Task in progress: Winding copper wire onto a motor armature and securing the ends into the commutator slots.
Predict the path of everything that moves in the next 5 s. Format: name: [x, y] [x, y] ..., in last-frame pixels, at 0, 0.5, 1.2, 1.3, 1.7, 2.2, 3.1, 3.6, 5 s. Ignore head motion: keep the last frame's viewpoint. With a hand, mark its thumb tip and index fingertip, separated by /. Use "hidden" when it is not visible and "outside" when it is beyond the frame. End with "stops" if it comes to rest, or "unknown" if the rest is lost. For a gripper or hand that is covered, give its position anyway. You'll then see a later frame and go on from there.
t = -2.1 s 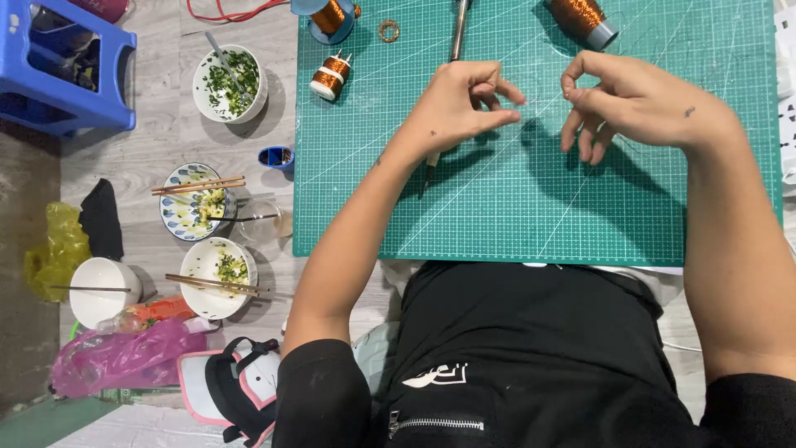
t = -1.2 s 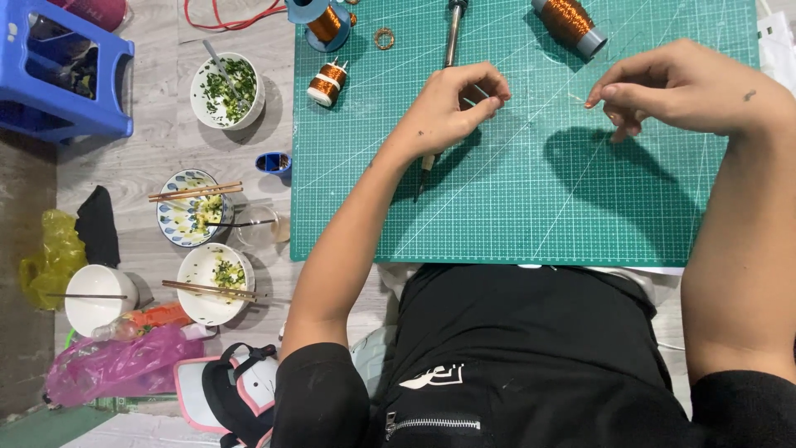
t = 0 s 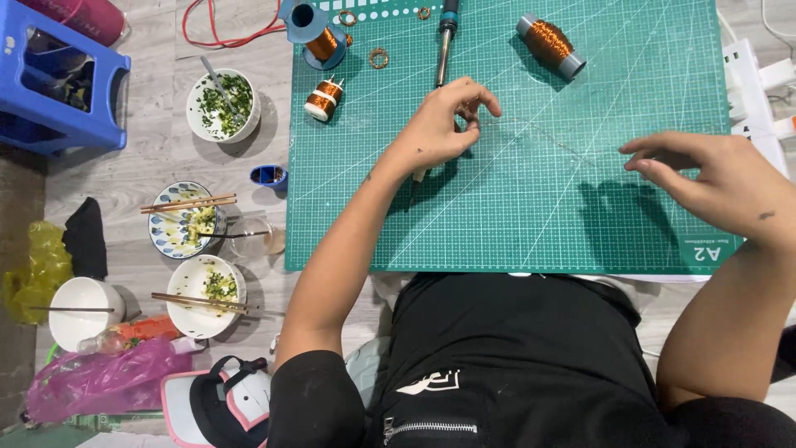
motor armature: [419, 175] [419, 175] [419, 175] [419, 175] [419, 175] [419, 175] [445, 126] [438, 86] [482, 103]
thin copper wire strand: [557, 143] [522, 126] [503, 131] [502, 130] [498, 148] [499, 146] [502, 146] [499, 124] hidden
left hand: [473, 128]/[493, 116] [480, 138]/[509, 101] [495, 136]/[495, 121] [492, 122]/[490, 115] [488, 110]/[485, 115] [476, 105]/[488, 108] [444, 149]/[428, 137] [447, 95]/[441, 71] [496, 118]/[495, 73]
right hand: [646, 169]/[635, 153] [540, 135]/[543, 78] [535, 135]/[517, 139] [540, 138]/[519, 142] [547, 153]/[520, 145] [554, 152]/[529, 143] [552, 152]/[536, 144] [560, 141]/[540, 127] [494, 129]/[488, 84]

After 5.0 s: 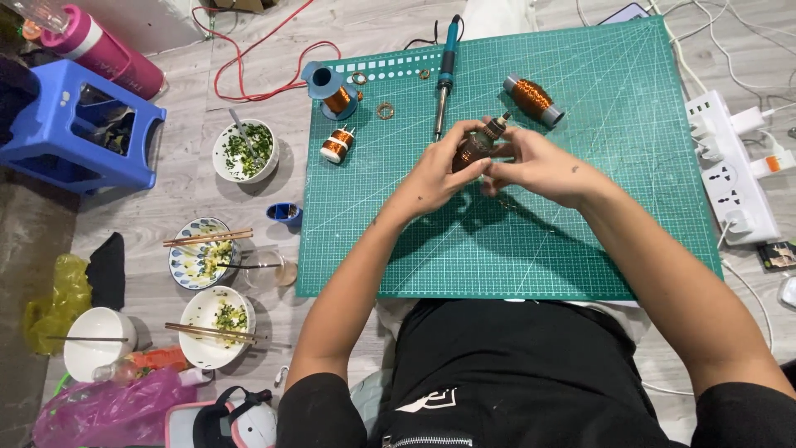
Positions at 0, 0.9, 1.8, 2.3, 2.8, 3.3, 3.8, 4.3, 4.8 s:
motor armature: [475, 148] [462, 150] [451, 139] [449, 127] [453, 132] [468, 167] [474, 181] [502, 202] [503, 170]
thin copper wire strand: hidden [482, 170] [471, 156] [462, 155] [471, 163] [475, 165] [479, 166] [505, 179] hidden
left hand: [488, 162]/[486, 126] [463, 165]/[472, 140] [452, 150]/[455, 134] [450, 133]/[454, 119] [455, 146]/[450, 132] [476, 184]/[471, 157] [480, 197]/[480, 158] [500, 214]/[503, 186] [497, 191]/[489, 157]
right hand: [487, 171]/[481, 134] [497, 173]/[492, 181] [501, 167]/[481, 161] [488, 171]/[468, 159] [489, 171]/[486, 163] [493, 163]/[498, 174] [493, 169]/[494, 172] [510, 184]/[500, 180] [503, 161]/[499, 156]

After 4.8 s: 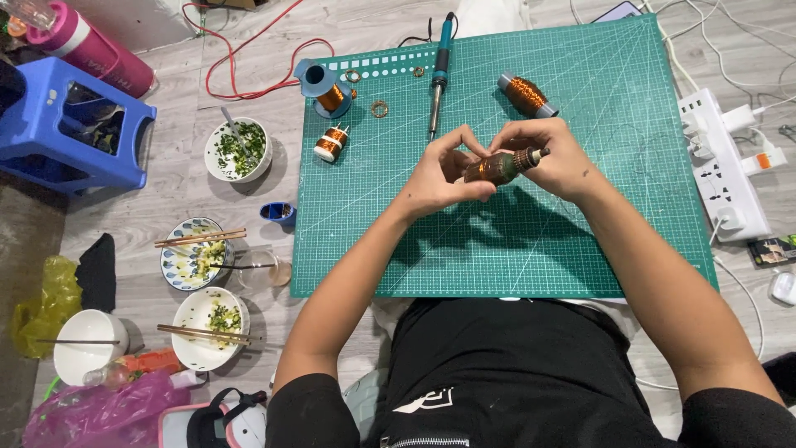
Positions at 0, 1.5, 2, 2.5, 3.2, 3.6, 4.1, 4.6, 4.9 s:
motor armature: [498, 168] [471, 134] [475, 138] [462, 137] [483, 183] [445, 139] [429, 128] [462, 146] [471, 159]
thin copper wire strand: hidden [487, 149] [503, 146] [521, 143] [494, 149] [478, 153] [460, 166] [474, 180] [480, 183]
left hand: [491, 189]/[483, 156] [469, 131]/[472, 152] [468, 131]/[477, 123] [456, 134]/[463, 128] [482, 190]/[482, 171] [441, 131]/[447, 125] [420, 112]/[430, 122] [457, 148]/[462, 140] [460, 172]/[473, 153]
right hand: [497, 159]/[493, 154] [497, 155]/[496, 151] [510, 137]/[506, 134] [572, 146]/[566, 138] [505, 147]/[471, 151] [514, 155]/[491, 154] [500, 189]/[476, 185] [527, 186]/[482, 188] [530, 180]/[486, 187]

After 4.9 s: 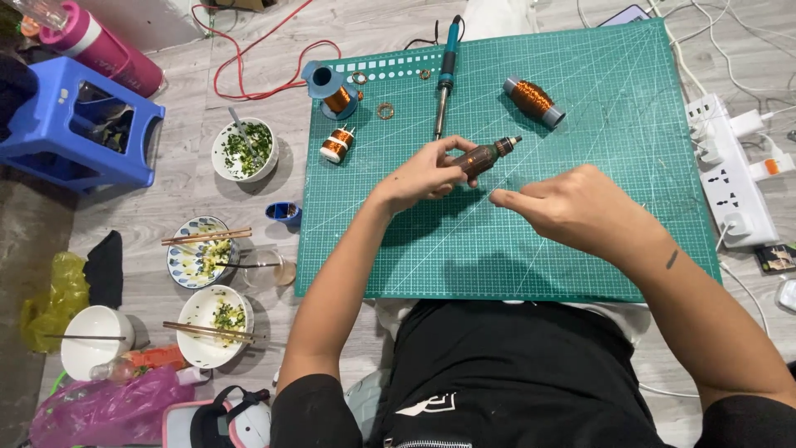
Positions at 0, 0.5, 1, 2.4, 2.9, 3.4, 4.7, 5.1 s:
motor armature: [476, 161] [429, 132] [454, 161] [477, 183] [507, 209] [484, 149] [487, 151] [488, 140]
thin copper wire strand: [485, 184] [478, 175] hidden hidden hidden [487, 176] hidden [502, 150]
left hand: [465, 174]/[478, 155] [416, 120]/[433, 123] [443, 157]/[463, 156] [484, 201]/[469, 168] [504, 217]/[495, 161] [485, 164]/[475, 132] [501, 166]/[505, 131] [500, 149]/[494, 134]
right hand: [536, 183]/[491, 189] [538, 206]/[524, 189] [529, 213]/[533, 153] [531, 191]/[506, 178] [520, 176]/[512, 178] [504, 197]/[499, 200] [528, 165]/[513, 175] [515, 153]/[504, 153]

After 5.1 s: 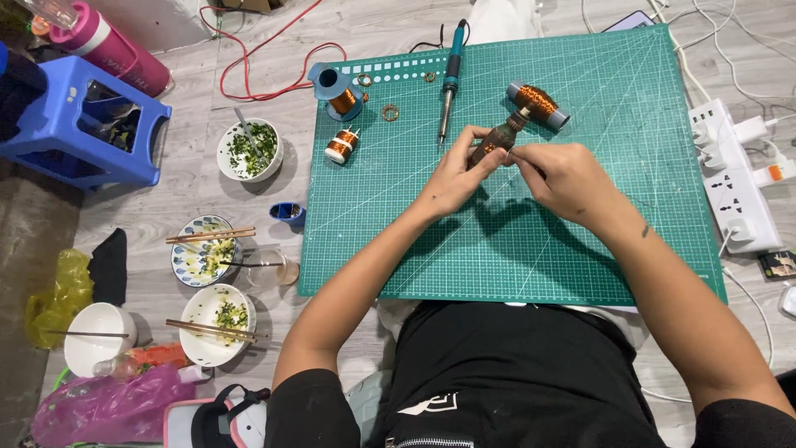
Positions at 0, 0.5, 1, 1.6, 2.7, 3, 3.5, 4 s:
motor armature: [495, 143] [500, 146] [497, 147] [490, 145] [490, 149] [489, 147] [476, 144] [457, 132]
left hand: [507, 151]/[500, 136] [500, 154]/[504, 145] [508, 164]/[502, 136] [507, 155]/[497, 124] [501, 159]/[502, 134] [504, 156]/[502, 129] [497, 148]/[490, 121] [470, 130]/[470, 112]
right hand: [522, 155]/[510, 156] [516, 161]/[517, 157] [520, 157]/[519, 157] [511, 162]/[514, 147] [514, 156]/[512, 152] [512, 155]/[513, 150] [514, 164]/[511, 135] [550, 162]/[560, 140]

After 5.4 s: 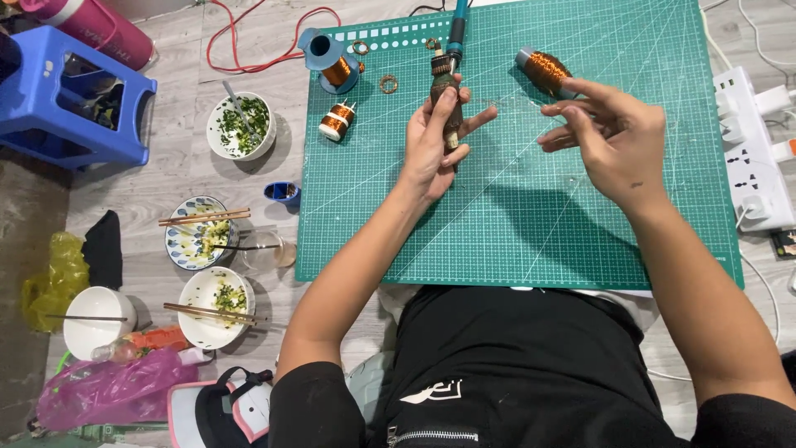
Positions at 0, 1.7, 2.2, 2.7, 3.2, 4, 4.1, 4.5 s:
motor armature: [446, 106] [360, 75] [218, 83] [190, 176] [221, 183] [242, 181] [256, 180] [311, 156]
gray tube spool of copper wire: [547, 73] [547, 73] [547, 73] [547, 73] [547, 73] [587, 47] [619, 35] [630, 35]
thin copper wire strand: [517, 105] [525, 99] [413, 138] [344, 189] [319, 196] [320, 188] [328, 182] [395, 177]
left hand: [447, 96]/[461, 82] [357, 65]/[363, 49] [203, 74]/[196, 51] [167, 166]/[159, 143] [214, 182]/[208, 153] [250, 181]/[243, 151] [258, 181]/[252, 149] [322, 164]/[320, 126]
right hand: [563, 112]/[562, 81] [701, 157]/[698, 137] unknown

